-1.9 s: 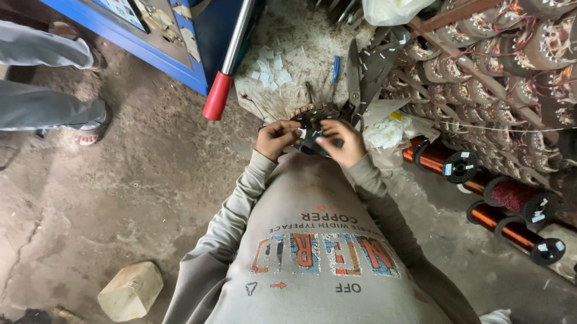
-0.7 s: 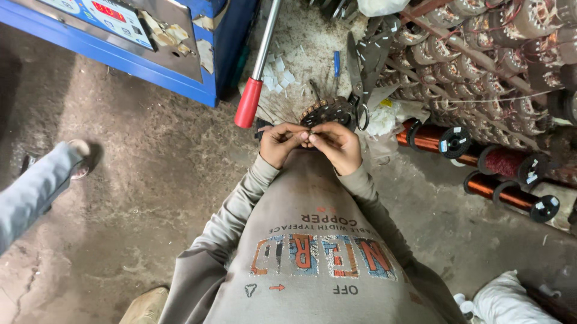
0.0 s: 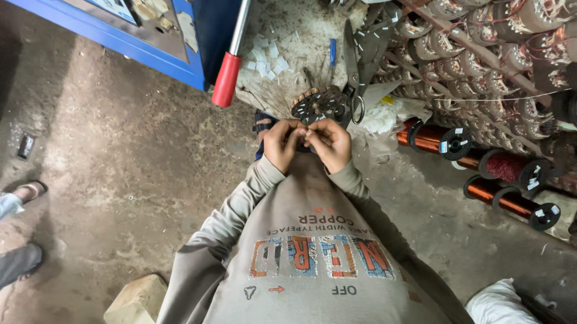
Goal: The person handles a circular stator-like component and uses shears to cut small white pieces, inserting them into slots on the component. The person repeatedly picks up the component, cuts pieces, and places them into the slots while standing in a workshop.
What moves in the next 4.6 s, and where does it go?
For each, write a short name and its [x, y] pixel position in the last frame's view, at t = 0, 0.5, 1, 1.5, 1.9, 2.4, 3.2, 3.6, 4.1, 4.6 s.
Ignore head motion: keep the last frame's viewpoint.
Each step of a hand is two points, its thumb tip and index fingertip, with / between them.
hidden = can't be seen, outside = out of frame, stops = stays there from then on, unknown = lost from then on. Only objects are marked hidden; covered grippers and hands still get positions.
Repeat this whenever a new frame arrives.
round slotted stator with shaft: [320, 106] [318, 104] [310, 103] [305, 97] [302, 94] [304, 111] [309, 115] [312, 123] [310, 116] [292, 113]
small white insulation piece: [306, 130] [316, 104] [312, 104] [305, 100] hidden hidden hidden hidden hidden hidden
left hand: [302, 130]/[301, 128] [305, 113]/[299, 94] [308, 114]/[303, 95] [304, 108]/[300, 92] [302, 104]/[297, 92] [298, 122]/[298, 108] [302, 128]/[307, 111] [306, 132]/[305, 117] [299, 127]/[308, 105] [305, 101]/[311, 99]
right hand: [310, 133]/[311, 128] [319, 110]/[322, 105] [317, 107]/[327, 92] [312, 100]/[321, 81] [310, 99]/[316, 78] [323, 117]/[319, 103] [321, 123]/[324, 108] [323, 129]/[325, 114] [319, 118]/[321, 99] [350, 111]/[358, 101]

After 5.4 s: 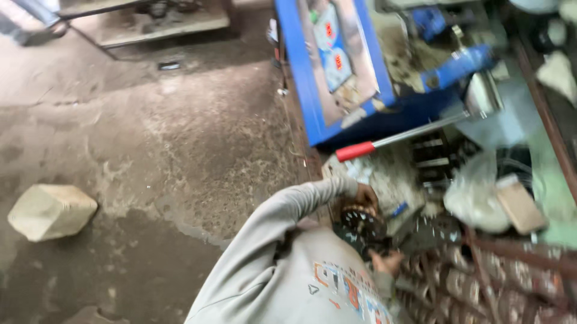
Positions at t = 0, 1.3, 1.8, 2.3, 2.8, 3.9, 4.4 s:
large metal shears: [395, 239] [410, 243] [397, 223] [395, 204] [418, 205] [425, 207] [419, 217]
small white insulation piece: hidden hidden [396, 170] [404, 161] [433, 158] [440, 177] [432, 183]
left hand: [377, 215]/[385, 219] [389, 189]/[387, 188] [399, 173]/[403, 166] [404, 166]/[408, 155] [426, 161]/[433, 149] [438, 183]/[444, 173] [428, 189]/[434, 178]
right hand: [368, 237]/[394, 238] [397, 240]/[387, 251] [393, 233]/[380, 228] [368, 220]/[389, 212] [387, 216]/[415, 216] [404, 219]/[413, 221] [399, 234]/[404, 239]

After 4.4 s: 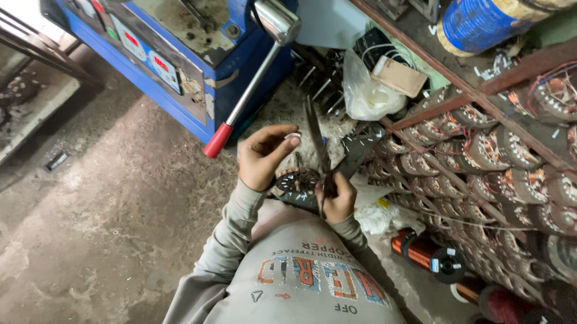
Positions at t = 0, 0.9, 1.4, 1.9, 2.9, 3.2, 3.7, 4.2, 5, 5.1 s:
round slotted stator with shaft: [297, 182] [297, 182] [297, 182] [297, 182] [314, 188] [318, 187] [318, 183] [307, 193] stops
large metal shears: [323, 160] [330, 130] [330, 130] [330, 130] [330, 130] [330, 130] [330, 130] [330, 140] [348, 153] [360, 166]
small white insulation piece: [294, 136] [308, 189] [310, 193] [310, 193] [320, 177] [315, 176] [318, 175] hidden hidden hidden
left hand: [294, 144]/[293, 130] [301, 187]/[304, 184] [304, 195]/[308, 191] [306, 193]/[307, 191] [309, 180]/[311, 164] [312, 182]/[312, 167] [312, 178]/[311, 166] [294, 155]/[296, 149] [340, 124]/[352, 112] [372, 113]/[388, 100]
right hand: [321, 185]/[327, 185] [311, 191]/[314, 180] [314, 198]/[316, 192] [312, 198]/[315, 193] [318, 180]/[326, 177] [319, 179]/[328, 168] [320, 179]/[331, 167] [344, 178]/[346, 156] [349, 176]/[350, 173] [356, 187]/[358, 183]

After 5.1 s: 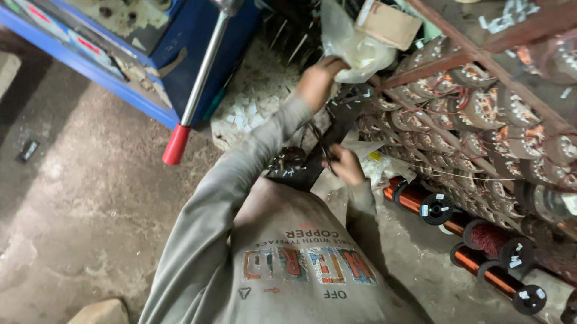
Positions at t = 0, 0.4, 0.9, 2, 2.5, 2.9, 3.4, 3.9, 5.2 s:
large metal shears: [323, 146] [354, 163] [359, 168] [305, 155] [305, 163] [305, 166] [276, 176] [260, 173] [318, 134]
small white insulation piece: hidden hidden hidden hidden hidden hidden [245, 148] [234, 159] [277, 185]
left hand: [329, 84]/[344, 67] [378, 55]/[375, 57] [371, 54]/[373, 53] [284, 151]/[287, 148] [281, 156]/[282, 154] [253, 130]/[252, 129] [245, 154]/[245, 144] [235, 163]/[232, 156] [274, 186]/[277, 181]
right hand: [325, 162]/[327, 157] [345, 193]/[348, 191] [345, 191]/[349, 191] [303, 171]/[309, 178] [299, 180]/[307, 187] [303, 184]/[308, 191] [278, 210]/[286, 194] [273, 213]/[274, 193] [288, 188]/[287, 176]

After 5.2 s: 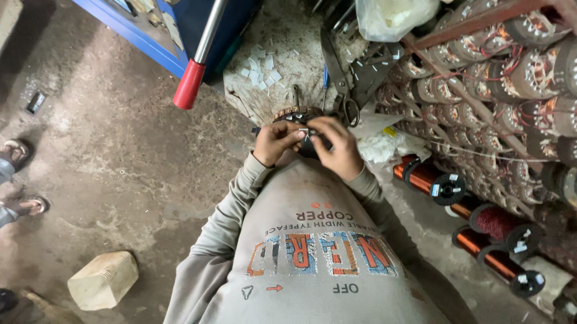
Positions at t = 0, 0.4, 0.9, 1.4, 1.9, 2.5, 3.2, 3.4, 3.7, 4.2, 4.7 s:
round slotted stator with shaft: [300, 121] [300, 121] [300, 121] [300, 121] [317, 109] [319, 108] [322, 109] [325, 110] [325, 112] [312, 138] [308, 134]
small white insulation piece: [304, 132] [312, 133] [315, 130] [316, 134] [329, 113] [322, 111] hidden hidden hidden hidden hidden
left hand: [300, 134]/[303, 130] [308, 132]/[309, 132] [310, 131]/[311, 126] [311, 136]/[312, 133] [319, 107]/[318, 93] [319, 117]/[322, 98] [317, 116]/[317, 99] [318, 118]/[317, 100] [317, 117]/[318, 101] [307, 150]/[310, 136] [306, 148]/[305, 132]
right hand: [317, 135]/[317, 122] [318, 137]/[319, 131] [321, 135]/[320, 127] [320, 140]/[318, 135] [328, 118]/[331, 116] [326, 114]/[336, 100] [326, 114]/[335, 101] [327, 115]/[335, 102] [326, 115]/[335, 104] [325, 147]/[326, 138] [323, 146]/[322, 138]

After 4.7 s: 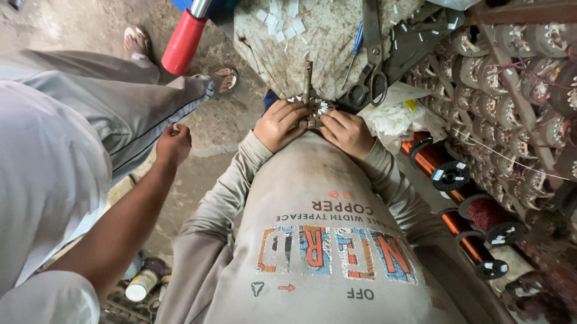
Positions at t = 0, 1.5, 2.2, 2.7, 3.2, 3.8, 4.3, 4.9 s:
round slotted stator with shaft: [309, 115] [312, 117] [318, 115] [304, 127] stops
large metal shears: [374, 54] [374, 54] [374, 54] [371, 58] [374, 69] [307, 108] [300, 113] [293, 118]
small white insulation piece: hidden hidden hidden [291, 56] [290, 56] [282, 79] [261, 88] hidden
left hand: [304, 128]/[306, 109] [314, 91]/[317, 90] [315, 88]/[315, 86] [291, 56]/[294, 56] [288, 63]/[290, 50] [280, 85]/[275, 72] [263, 95]/[252, 86] [259, 101]/[248, 90]
right hand: [323, 127]/[324, 118] [321, 110]/[330, 92] [339, 105]/[359, 85] [356, 97]/[374, 80] [362, 113]/[367, 108] [295, 154]/[311, 124] [293, 156]/[314, 145] [286, 162]/[307, 144]

